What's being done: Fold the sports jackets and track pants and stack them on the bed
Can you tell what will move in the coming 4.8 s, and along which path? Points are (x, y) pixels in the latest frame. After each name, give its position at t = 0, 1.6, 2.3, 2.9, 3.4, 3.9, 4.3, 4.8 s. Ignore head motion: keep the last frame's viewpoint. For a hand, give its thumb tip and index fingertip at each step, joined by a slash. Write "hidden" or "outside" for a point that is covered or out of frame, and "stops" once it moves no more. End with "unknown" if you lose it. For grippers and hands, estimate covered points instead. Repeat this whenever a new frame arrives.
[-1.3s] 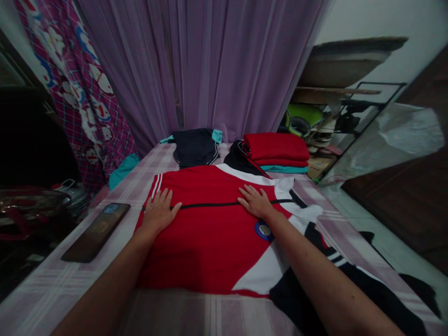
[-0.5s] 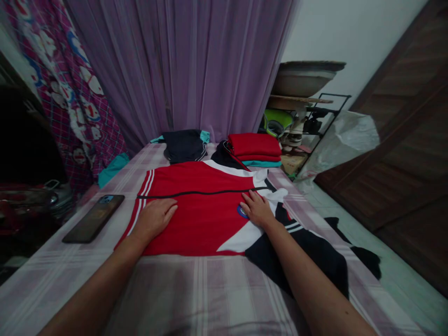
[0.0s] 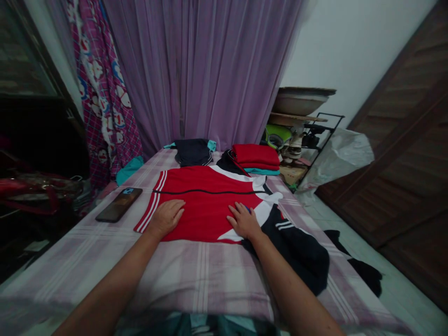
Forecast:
red, white and navy sports jacket: (204, 198) (203, 198) (207, 195) (210, 192) (208, 193) (209, 205) (208, 205) (207, 210)
left hand: (182, 210)/(185, 205) (184, 219)/(183, 221) (169, 232)/(174, 228) (174, 194)/(168, 196) (156, 197)/(152, 197) (147, 200)/(145, 201) (158, 202)/(153, 204) (166, 211)/(159, 212)
right hand: (227, 216)/(228, 205) (243, 196)/(244, 196) unknown

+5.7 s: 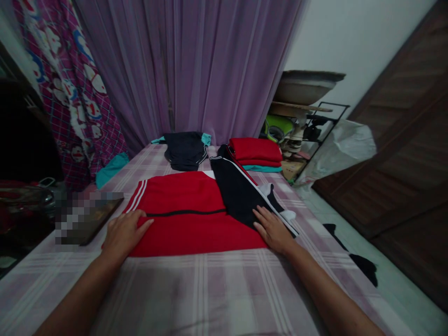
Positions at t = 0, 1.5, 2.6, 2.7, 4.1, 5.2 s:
left hand: (152, 220)/(145, 220) (167, 235)/(165, 219) (165, 235)/(166, 219) (165, 235)/(165, 219) (168, 236)/(167, 220) (157, 219)/(155, 204)
right hand: (251, 225)/(247, 212) (246, 218)/(245, 207) (241, 224)/(238, 214) stops

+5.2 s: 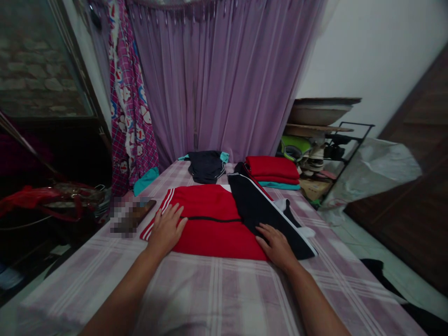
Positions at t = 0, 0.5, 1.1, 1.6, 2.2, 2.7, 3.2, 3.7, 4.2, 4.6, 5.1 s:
red, white and navy sports jacket: (221, 221) (221, 221) (219, 220) (219, 221) (221, 221) (221, 219) (223, 220) (234, 222) (232, 222) (228, 221) (229, 225)
left hand: (183, 220)/(181, 208) (187, 226)/(184, 215) (186, 225)/(184, 216) (180, 226)/(177, 225) (206, 237)/(207, 231) (205, 238)/(207, 231) (212, 226)/(215, 220) (239, 207)/(239, 208) (197, 191)/(199, 193) (173, 217)/(177, 216) (164, 230)/(173, 230)
right hand: (257, 237)/(254, 229) (282, 226)/(277, 222) (301, 232)/(301, 235) (292, 230)/(292, 226) (283, 230)/(278, 228) (271, 209)/(270, 201) (255, 216)/(249, 210) (258, 230)/(250, 224) (260, 228)/(253, 224) (291, 240)/(284, 235) (294, 244)/(287, 239)

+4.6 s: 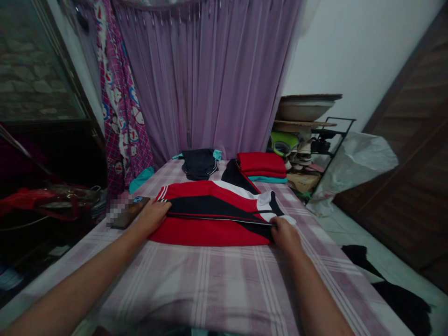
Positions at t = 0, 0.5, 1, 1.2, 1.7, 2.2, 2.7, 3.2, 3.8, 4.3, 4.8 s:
red, white and navy sports jacket: (214, 211) (212, 215) (205, 212) stops
left hand: (166, 212)/(170, 211) (157, 223)/(165, 223) (164, 218)/(170, 215) (183, 219)/(181, 209) (185, 220)/(182, 209) (186, 221)/(183, 210) (185, 221)/(183, 210) (202, 218)/(199, 210) (178, 223)/(177, 210) stops
right hand: (275, 227)/(269, 223) (278, 231)/(272, 227) (269, 219)/(262, 214) (208, 211)/(207, 201) (231, 223)/(226, 213) (234, 212)/(231, 202) (214, 218)/(214, 210) (248, 227)/(243, 217) (248, 227)/(244, 217) (208, 219)/(210, 209) (248, 227)/(243, 217)

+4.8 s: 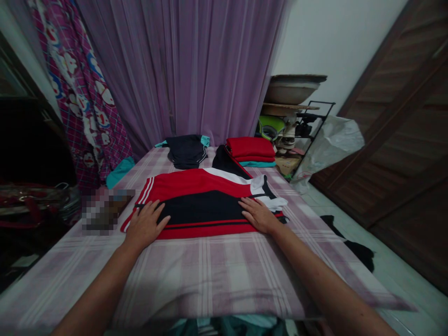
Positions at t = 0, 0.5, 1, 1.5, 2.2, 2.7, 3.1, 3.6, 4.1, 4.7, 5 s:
left hand: (167, 217)/(165, 205) (166, 216)/(164, 204) (160, 232)/(160, 227) (158, 233)/(159, 230) (158, 232)/(157, 225) (179, 215)/(177, 204) stops
right hand: (243, 212)/(237, 203) (258, 208)/(253, 201) (254, 222)/(250, 218) (251, 223)/(248, 224) (252, 222)/(249, 224) (208, 210)/(207, 198) (236, 206)/(233, 198) (241, 206)/(237, 200) stops

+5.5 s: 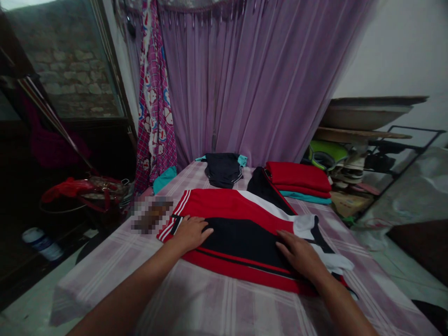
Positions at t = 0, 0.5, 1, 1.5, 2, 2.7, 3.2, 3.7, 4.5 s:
left hand: (213, 229)/(211, 224) (220, 233)/(222, 220) (219, 234)/(222, 220) (219, 216)/(218, 211) (232, 186)/(231, 189) (237, 190)/(236, 191) (232, 188)/(231, 188) (211, 188)/(207, 190) (214, 200)/(214, 193)
right hand: (276, 242)/(272, 232) (264, 217)/(261, 224) (251, 203)/(247, 208) (258, 198)/(255, 202) (279, 198)/(274, 199) (276, 197)/(271, 199) (275, 198)/(270, 200) (272, 197)/(267, 201) (269, 197)/(265, 201)

